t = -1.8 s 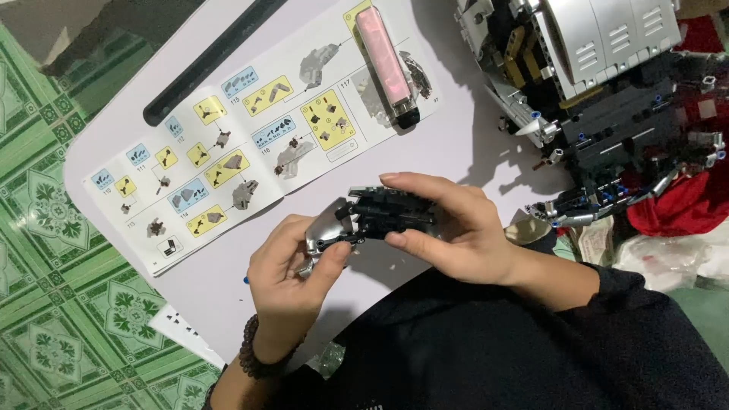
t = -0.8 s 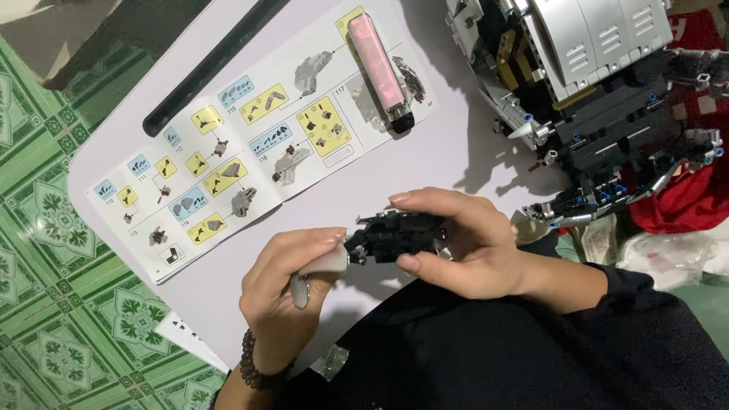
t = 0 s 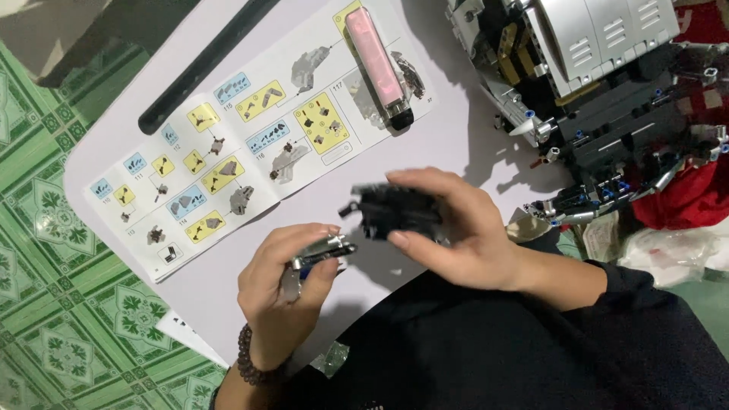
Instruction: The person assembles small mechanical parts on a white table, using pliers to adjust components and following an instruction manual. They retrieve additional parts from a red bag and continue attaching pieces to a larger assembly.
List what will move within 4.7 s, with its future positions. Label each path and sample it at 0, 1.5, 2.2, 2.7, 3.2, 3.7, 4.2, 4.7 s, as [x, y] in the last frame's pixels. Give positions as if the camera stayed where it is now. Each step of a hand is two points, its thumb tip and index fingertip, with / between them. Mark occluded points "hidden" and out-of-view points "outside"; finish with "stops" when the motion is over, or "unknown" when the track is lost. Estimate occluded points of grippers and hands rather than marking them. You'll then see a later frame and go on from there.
black and silver brick sub-assembly: [396, 213] [347, 209] stops
small silver panel sub-assembly: [319, 256] [365, 299] [385, 288] [382, 284] [390, 278] [397, 272] [405, 296] [320, 288]
blue-handled pliers: hidden [284, 294] [332, 339] [339, 325] [334, 324] [343, 320] [305, 309] [279, 268]
left hand: [342, 261]/[322, 231] [290, 301]/[251, 284] [339, 385]/[285, 317] [337, 373]/[307, 294] [333, 369]/[293, 293] [338, 380]/[308, 290] [307, 366]/[271, 288] [302, 276]/[256, 246]
right hand: [398, 242]/[395, 178] [387, 298]/[368, 283] [401, 291]/[385, 283] [397, 283]/[385, 272] [402, 282]/[392, 263] [409, 276]/[391, 258] [419, 283]/[403, 286] [341, 289]/[312, 273]

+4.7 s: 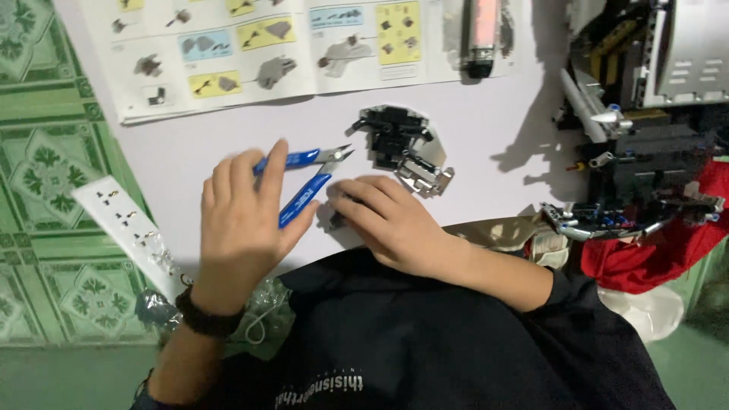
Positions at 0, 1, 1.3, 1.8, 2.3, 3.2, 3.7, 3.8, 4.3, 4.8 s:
small silver panel sub-assembly: [339, 213] [319, 185] stops
blue-handled pliers: [305, 174] [291, 139] stops
plastic bag of white tissue: [636, 310] [636, 310] [636, 310] [636, 310] [556, 284] [594, 328] [619, 337] [596, 321] [566, 309] [552, 298]
left hand: [311, 197]/[280, 143] [103, 287]/[109, 277] [66, 252]/[64, 236] [434, 266]/[443, 253] [470, 229]/[461, 236] [541, 266]/[541, 262] [541, 268]/[542, 259] [536, 257]/[538, 254] [549, 255]/[553, 258] [538, 248]/[535, 250]
right hand: [352, 225]/[332, 196] [454, 277]/[464, 271] [467, 273]/[466, 266] [609, 251]/[612, 254] [569, 274]/[592, 269] [587, 298]/[592, 299] [591, 276]/[587, 277] [587, 274]/[582, 275] [537, 255]/[548, 249] [533, 256]/[539, 258]

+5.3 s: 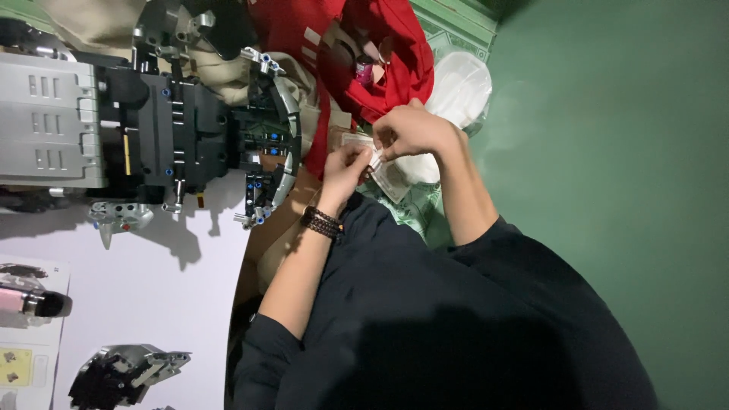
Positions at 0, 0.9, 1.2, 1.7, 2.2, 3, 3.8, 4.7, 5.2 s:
plastic bag of white tissue: [415, 166] [410, 172] [420, 172] [410, 166] [385, 187] stops
small twisted piece of white tissue: hidden hidden [340, 144] [365, 241] outside outside outside outside outside
flat scrap of white tissue: hidden hidden hidden hidden hidden outside [184, 383] stops
left hand: [369, 152]/[368, 153] [376, 158]/[375, 166] [358, 151]/[359, 157] [357, 239]/[357, 227] outside outside outside outside outside
right hand: [382, 163]/[386, 152] [385, 173]/[386, 165] [403, 162]/[403, 157] [378, 163]/[382, 152] outside outside outside outside outside

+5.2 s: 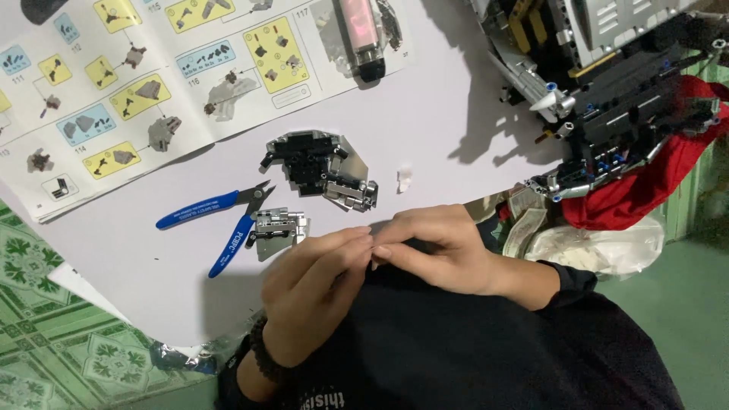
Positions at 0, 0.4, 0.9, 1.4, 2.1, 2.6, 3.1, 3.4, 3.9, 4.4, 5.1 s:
small twisted piece of white tissue: [374, 246] [371, 264] [370, 258] [363, 250] [363, 246] [367, 246] [362, 240] [350, 210] [373, 255] [350, 253] [358, 273]
left hand: [372, 255]/[368, 243] [366, 263]/[364, 253] [367, 260]/[361, 241] [357, 257]/[351, 250] [362, 257]/[354, 241] [362, 256]/[356, 243] [360, 238]/[356, 233] [343, 216]/[340, 222] [369, 262]/[368, 253] [346, 269]/[342, 262] [363, 279]/[353, 266]
right hand: [381, 252]/[376, 252] [377, 264]/[371, 263] [376, 255]/[364, 256] [371, 254]/[372, 254] [371, 250]/[369, 259] [372, 257]/[363, 255] [372, 234]/[355, 235] [358, 222]/[356, 230] [378, 256]/[369, 258] [364, 272]/[353, 263] [369, 274]/[369, 275]

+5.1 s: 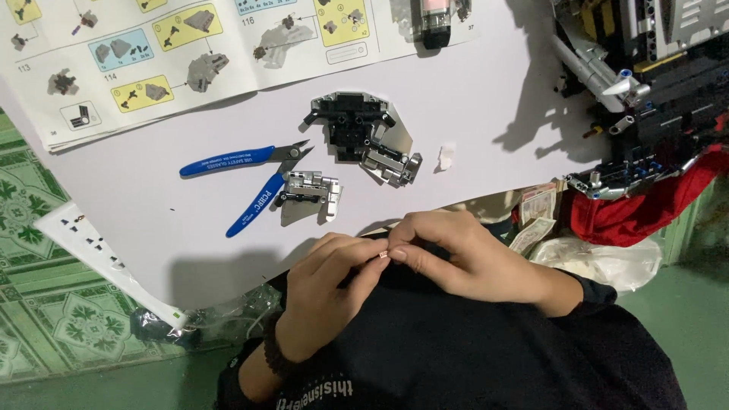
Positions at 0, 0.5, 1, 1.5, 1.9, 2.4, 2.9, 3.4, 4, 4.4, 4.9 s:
small twisted piece of white tissue: [384, 254] [371, 248] [373, 239] [376, 232] [378, 240] [380, 250] [375, 238] [374, 239] [380, 238] [364, 243] [346, 251]
left hand: [385, 262]/[381, 246] [370, 257]/[371, 250] [373, 248]/[368, 239] [371, 228]/[378, 230] [370, 236]/[376, 238] [370, 256]/[375, 248] [368, 248]/[366, 241] [371, 246]/[370, 243] [369, 250]/[372, 238] [355, 241]/[371, 238] [342, 258]/[337, 249]
right hand: [398, 256]/[396, 257] [389, 253]/[382, 246] [387, 248]/[379, 232] [383, 227]/[375, 230] [380, 234]/[376, 235] [390, 246]/[390, 235] [387, 255]/[380, 234] [390, 252]/[376, 233] [391, 242]/[388, 246] [376, 246]/[366, 255] [356, 256]/[354, 255]

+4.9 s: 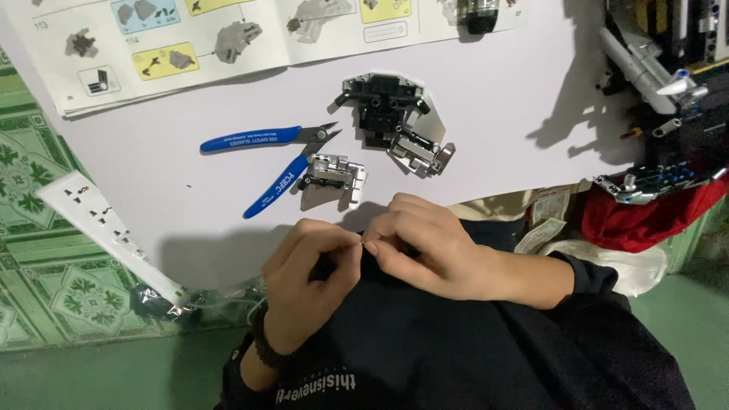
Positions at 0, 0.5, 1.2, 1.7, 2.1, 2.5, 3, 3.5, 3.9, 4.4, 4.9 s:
small silver panel sub-assembly: [333, 179] [314, 190] [339, 211] [359, 209] [356, 211] [353, 209] [359, 224] [360, 231] [361, 229] [348, 219] [327, 168]
small twisted piece of white tissue: [362, 241] [302, 212] [322, 211] [339, 210] [340, 207] [337, 205] [341, 211] hidden hidden hidden hidden
left hand: [356, 248]/[353, 238] [300, 218]/[296, 214] [318, 213]/[314, 211] [332, 216]/[328, 211] [335, 214]/[331, 214] [335, 215]/[333, 213] [340, 224]/[337, 211] [342, 230]/[341, 219] [339, 229]/[342, 212] [368, 234]/[345, 203] [350, 197]/[319, 144]
right hand: [373, 247]/[371, 246] [337, 201]/[305, 165] [349, 210]/[334, 195] [358, 213]/[348, 199] [358, 214]/[351, 200] [356, 215]/[350, 201] [357, 221]/[351, 208] [360, 229]/[355, 219] [363, 228]/[359, 217] [380, 227]/[386, 209] [380, 149]/[385, 71]

